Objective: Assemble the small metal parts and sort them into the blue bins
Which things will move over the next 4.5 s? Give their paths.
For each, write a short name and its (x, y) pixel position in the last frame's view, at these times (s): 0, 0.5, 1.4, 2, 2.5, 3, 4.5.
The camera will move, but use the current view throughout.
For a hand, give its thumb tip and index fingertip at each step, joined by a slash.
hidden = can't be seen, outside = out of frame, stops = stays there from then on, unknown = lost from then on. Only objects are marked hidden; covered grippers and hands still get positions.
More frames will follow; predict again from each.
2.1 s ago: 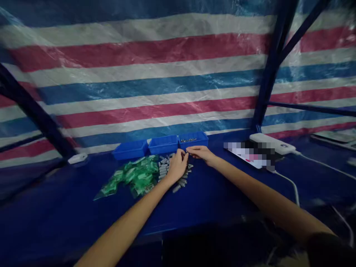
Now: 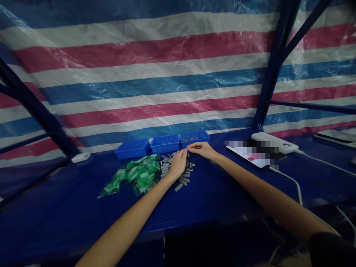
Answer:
left hand: (186, 149)/(188, 158) (184, 147)/(186, 155) (186, 152)/(189, 157) (180, 149)/(182, 151) (185, 148)/(184, 156) (184, 148)/(185, 155) (188, 156)/(188, 154)
right hand: (188, 149)/(186, 148) (187, 153)/(185, 150) (189, 158)/(186, 155) (187, 158)/(186, 159) (186, 153)/(184, 151) (186, 150)/(185, 150) (190, 160)/(188, 160)

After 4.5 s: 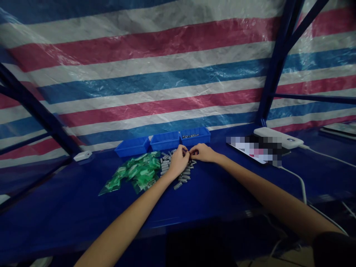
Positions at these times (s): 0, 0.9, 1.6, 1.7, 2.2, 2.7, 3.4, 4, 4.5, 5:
small metal screw assembly: (189, 152) (186, 144) (195, 137) hidden hidden hidden hidden hidden hidden hidden
left hand: (188, 153)/(188, 151) (185, 144)/(191, 146) (195, 153)/(194, 160) (195, 154)/(194, 160) (185, 149)/(188, 151) (187, 156)/(188, 157) (143, 150)/(143, 146) (180, 149)/(181, 149) (192, 158)/(192, 162) (191, 157)/(191, 159)
right hand: (190, 157)/(188, 157) (184, 146)/(183, 146) (195, 138)/(195, 138) (195, 136)/(194, 133) (190, 157)/(187, 150) (193, 165)/(188, 159) (191, 162)/(188, 159) (193, 159)/(191, 157) (194, 159)/(191, 157) (192, 155)/(190, 154)

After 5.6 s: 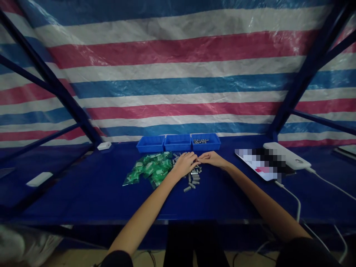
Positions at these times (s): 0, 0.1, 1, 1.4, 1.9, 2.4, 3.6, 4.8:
small metal screw assembly: (198, 159) (198, 159) (199, 153) (200, 152) (199, 138) hidden hidden hidden
small metal screw assembly: hidden hidden hidden hidden hidden (193, 158) (193, 153) (194, 148)
left hand: (200, 163)/(196, 162) (200, 163)/(197, 161) (201, 157)/(200, 156) (197, 155)/(197, 154) (196, 157)/(198, 158) (184, 148)/(187, 148) (192, 158)/(195, 155) (196, 155)/(194, 155)
right hand: (199, 161)/(198, 161) (198, 160)/(198, 160) (199, 153)/(199, 154) (200, 151)/(200, 155) (199, 137)/(199, 138) (196, 164)/(193, 159) (195, 160)/(190, 157) (194, 149)/(194, 148)

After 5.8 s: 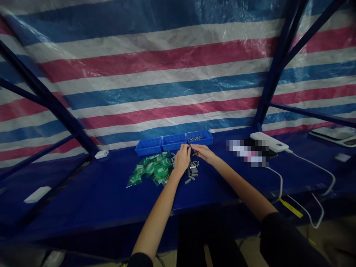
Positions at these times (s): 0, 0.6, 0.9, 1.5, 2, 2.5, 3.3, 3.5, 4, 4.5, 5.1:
small metal screw assembly: hidden hidden hidden (194, 153) (193, 149) (190, 146) (188, 147) (189, 147) (195, 143) (199, 139) hidden
left hand: (190, 148)/(191, 148) (184, 149)/(184, 146) (188, 152)/(190, 150) (192, 156)/(194, 155) (190, 153)/(191, 151) (189, 148)/(189, 150) (187, 148)/(188, 153) (188, 148)/(190, 153) (192, 152)/(193, 152) (192, 155)/(194, 153) (186, 152)/(188, 152)
right hand: (190, 146)/(189, 147) (196, 141)/(196, 134) (195, 154)/(193, 152) (195, 156)/(194, 155) (195, 152)/(193, 149) (191, 149)/(189, 144) (189, 149)/(189, 146) (190, 148)/(189, 146) (194, 142)/(194, 145) (198, 139)/(198, 139) (193, 158)/(190, 155)

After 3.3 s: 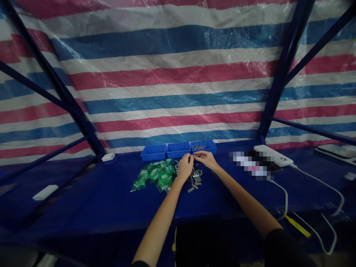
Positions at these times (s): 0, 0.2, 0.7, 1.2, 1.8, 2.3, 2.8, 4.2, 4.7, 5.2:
small metal screw assembly: (193, 155) (194, 155) (200, 151) (203, 148) hidden hidden hidden hidden hidden hidden
small metal screw assembly: hidden hidden hidden hidden (195, 162) (195, 156) (194, 155) (203, 149) hidden hidden
left hand: (192, 156)/(193, 161) (193, 156)/(194, 161) (196, 160)/(197, 160) (196, 163)/(198, 161) (190, 160)/(192, 160) (191, 157)/(192, 159) (194, 156)/(196, 161) (195, 164)/(194, 163) (192, 162)/(191, 160) (194, 158)/(194, 163)
right hand: (194, 157)/(193, 154) (195, 156)/(194, 154) (199, 151)/(199, 154) (203, 148)/(203, 148) (197, 167)/(194, 163) (196, 158)/(196, 153) (196, 157)/(195, 152) (202, 150)/(203, 149) (198, 165)/(195, 162) (196, 159)/(194, 156)

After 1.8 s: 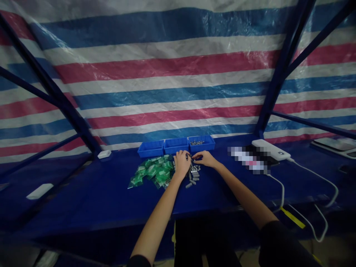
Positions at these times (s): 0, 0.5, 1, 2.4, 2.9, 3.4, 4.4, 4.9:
small metal screw assembly: (192, 158) (192, 152) (192, 151) (200, 145) hidden hidden hidden hidden
small metal screw assembly: hidden hidden hidden hidden (193, 158) (192, 152) stops
right hand: (195, 162)/(192, 159) (194, 154)/(193, 149) (193, 153)/(193, 148) (200, 145)/(200, 145) (195, 160)/(193, 158) (194, 154)/(192, 152) stops

